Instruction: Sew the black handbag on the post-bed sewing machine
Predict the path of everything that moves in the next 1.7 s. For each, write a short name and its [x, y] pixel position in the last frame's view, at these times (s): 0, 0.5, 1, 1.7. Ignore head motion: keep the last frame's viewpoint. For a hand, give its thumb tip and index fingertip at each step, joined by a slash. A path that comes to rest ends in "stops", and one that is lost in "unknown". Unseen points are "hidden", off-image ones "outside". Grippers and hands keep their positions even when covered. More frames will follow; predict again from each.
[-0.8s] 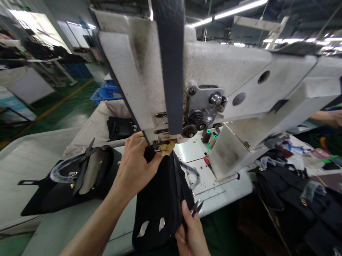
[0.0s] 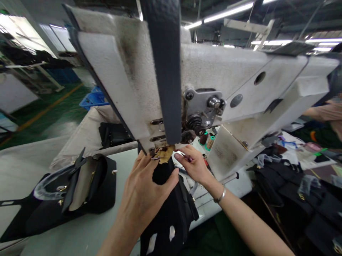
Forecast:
thread snips: [185, 156] [178, 165] [186, 153] [178, 160]
left hand: [175, 168]/[168, 157] [174, 169]/[169, 153] [178, 180]/[168, 158] [176, 179]/[169, 160]
right hand: [177, 156]/[173, 152] [174, 158]/[169, 153] [177, 157]/[175, 151] [173, 157]/[170, 158]

